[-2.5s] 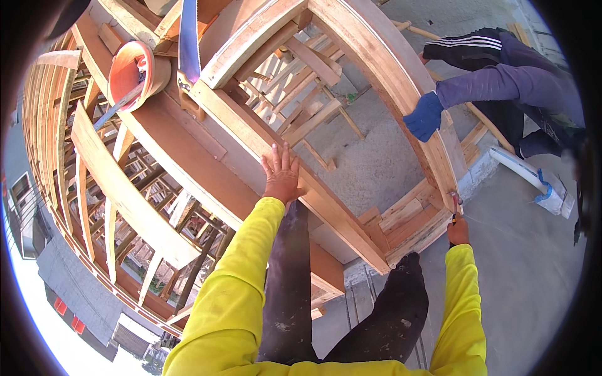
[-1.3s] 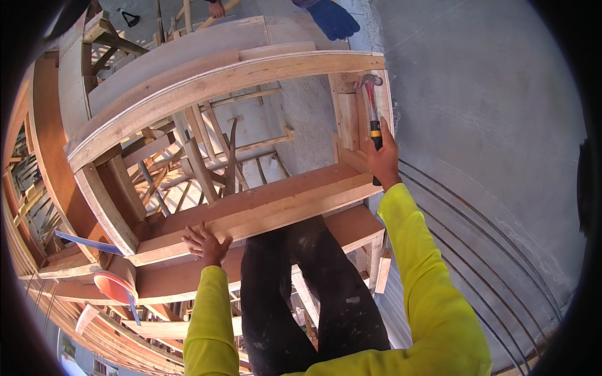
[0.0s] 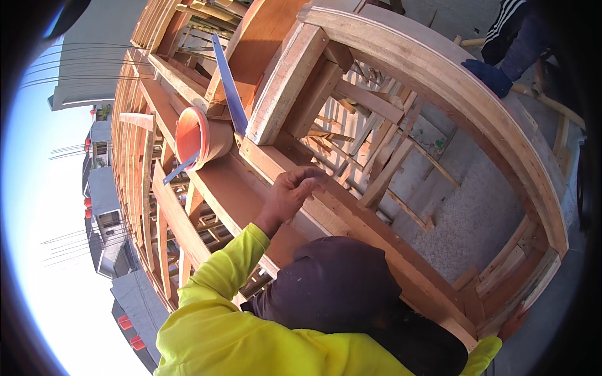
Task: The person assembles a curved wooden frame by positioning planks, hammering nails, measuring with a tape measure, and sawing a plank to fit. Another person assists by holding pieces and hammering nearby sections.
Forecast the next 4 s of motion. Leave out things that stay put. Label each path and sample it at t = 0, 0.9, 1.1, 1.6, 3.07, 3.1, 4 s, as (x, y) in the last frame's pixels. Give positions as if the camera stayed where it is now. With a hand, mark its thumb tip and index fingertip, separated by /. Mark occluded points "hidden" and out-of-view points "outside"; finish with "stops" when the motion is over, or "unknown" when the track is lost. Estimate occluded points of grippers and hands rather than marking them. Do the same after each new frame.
white tape measure: hidden (215, 129) (204, 131) (171, 138) (447, 268) (447, 268) (424, 257)
left hand: (313, 178)/(319, 171) (213, 135)/(208, 125) (214, 130)/(209, 119) (165, 137)/(175, 136) (433, 267)/(440, 247) (432, 267)/(440, 246) (412, 245)/(413, 239)
right hand: (524, 301)/(528, 302) (509, 357)/(523, 352) (511, 361)/(524, 353) unknown

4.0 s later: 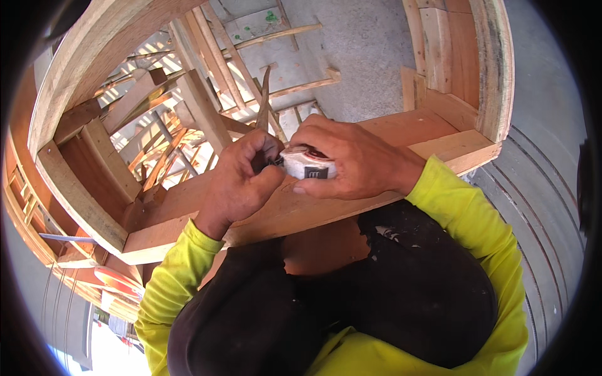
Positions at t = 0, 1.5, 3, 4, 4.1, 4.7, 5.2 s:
white tape measure: (308, 164) (437, 153) (529, 261) (499, 164) (489, 156) (488, 144) (481, 136)
left hand: (278, 169)/(270, 163) (155, 178)/(153, 175) (164, 195)/(169, 193) stops
right hand: (305, 194)/(301, 154) (461, 157)/(454, 130) (556, 231)/(562, 218) (512, 163)/(521, 156) (504, 158)/(514, 153) (500, 145)/(509, 148) (493, 142)/(500, 146)

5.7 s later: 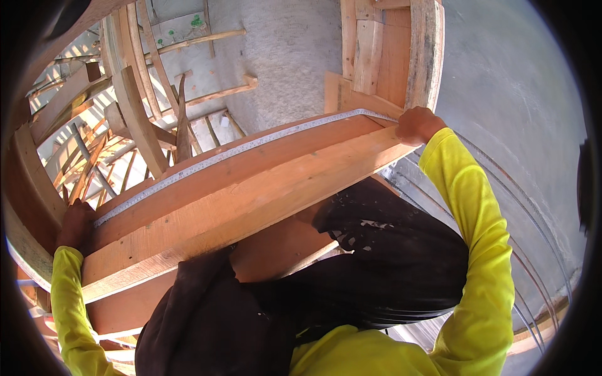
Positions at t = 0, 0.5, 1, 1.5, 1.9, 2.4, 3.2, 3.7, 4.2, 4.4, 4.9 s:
white tape measure: (404, 123) (400, 123) (400, 124) (504, 176) (528, 227) (491, 185) hidden hidden outside outside outside
left hand: (88, 220)/(93, 217) (89, 221)/(92, 221) (90, 221)/(96, 219) (71, 211)/(68, 204) (46, 215)/(43, 207) unknown
right hand: (408, 133)/(411, 133) (396, 137)/(403, 135) (398, 136)/(403, 136) (474, 162)/(475, 147) (493, 167)/(496, 148) (467, 168)/(459, 141) outside outside outside outside outside

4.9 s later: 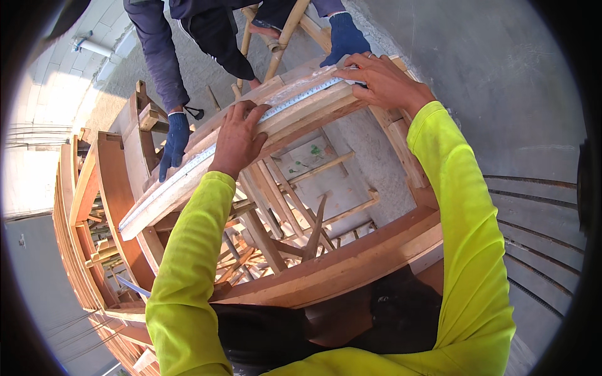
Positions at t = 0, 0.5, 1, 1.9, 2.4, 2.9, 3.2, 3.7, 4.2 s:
white tape measure: (353, 78) (358, 73) (368, 71) (376, 85) (387, 186) (458, 217) (456, 143) hidden hidden
cement-stained wooden plank: (249, 127) (249, 127) (249, 127) (249, 127) (249, 127) (249, 127) (214, 129) (233, 138) (182, 196)
left hand: (263, 135)/(267, 106) (296, 118)/(300, 85) (320, 103)/(327, 74) (325, 99)/(327, 81) (314, 112)/(325, 79) (306, 111)/(320, 81) (310, 127)/(325, 92) (341, 136)/(359, 104) (287, 190)/(279, 143)
right hand: (360, 86)/(339, 73) (364, 85)/(344, 72) (371, 84)/(352, 69) (375, 100)/(359, 82) (384, 203)/(374, 176) (448, 224)/(463, 196) (447, 140)/(458, 133) (453, 85)/(418, 57) (363, 23)/(326, 18)

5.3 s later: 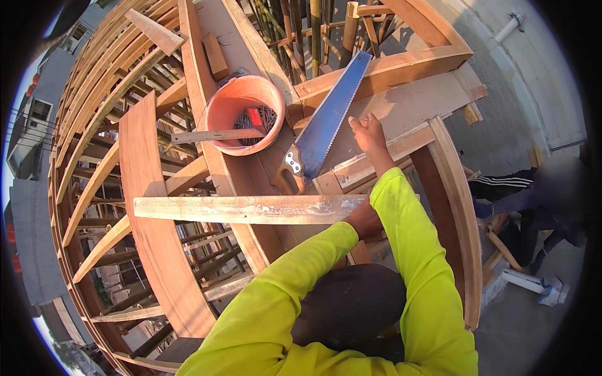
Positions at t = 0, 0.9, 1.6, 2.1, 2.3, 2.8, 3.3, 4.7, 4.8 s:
cement-stained wooden plank: (268, 209) (280, 211) (279, 210) (276, 207) (290, 196) (276, 168) (269, 172) stops
blue hand saw with wooden handle: (320, 132) (378, 84) (376, 109) (385, 97) (452, 133) (416, 202) (401, 194) (396, 229) (396, 231)
left hand: (387, 220)/(396, 208) (388, 220)/(399, 211) (386, 223)/(398, 210) (378, 216)/(393, 206) (371, 206)/(390, 193) (359, 167)/(377, 151) (357, 167)/(374, 151) (364, 152)/(362, 138) (364, 149)/(360, 138)
right hand: (349, 118)/(361, 112) (398, 39)/(401, 39) (361, 154)/(370, 142) (375, 144)/(382, 128) (449, 202)/(454, 194) (411, 274)/(419, 269) (397, 261)/(405, 256) (397, 299)/(404, 296) (397, 299)/(404, 296)

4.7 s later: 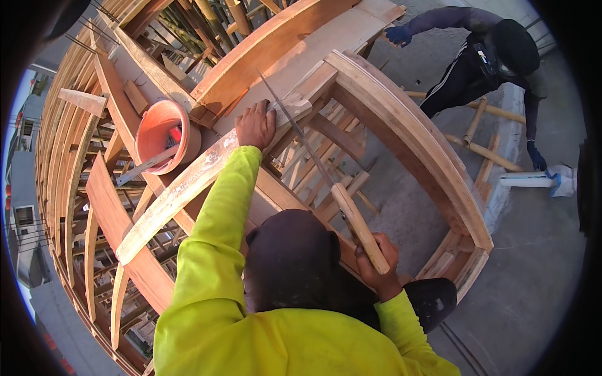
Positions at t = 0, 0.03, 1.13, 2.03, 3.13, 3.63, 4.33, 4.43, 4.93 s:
blue hand saw with wooden handle: (327, 177) (328, 179) (306, 135) (312, 145) (302, 131) (322, 162) (295, 116) (290, 113) (308, 154)
left hand: (273, 117)/(268, 106) (273, 114)/(266, 107) (270, 105)/(264, 105) (269, 104)/(263, 105) (268, 105)/(263, 105) (269, 108)/(263, 108) (268, 105)/(262, 107) (267, 105)/(262, 107) (266, 98)/(260, 101)
right hand: (359, 249)/(365, 243) (358, 249)/(365, 244) (343, 214)/(348, 206) (344, 214)/(348, 208) (344, 209)/(346, 202) (357, 235)/(358, 229) (339, 200)/(342, 193) (331, 197)/(335, 191) (348, 232)/(350, 227)

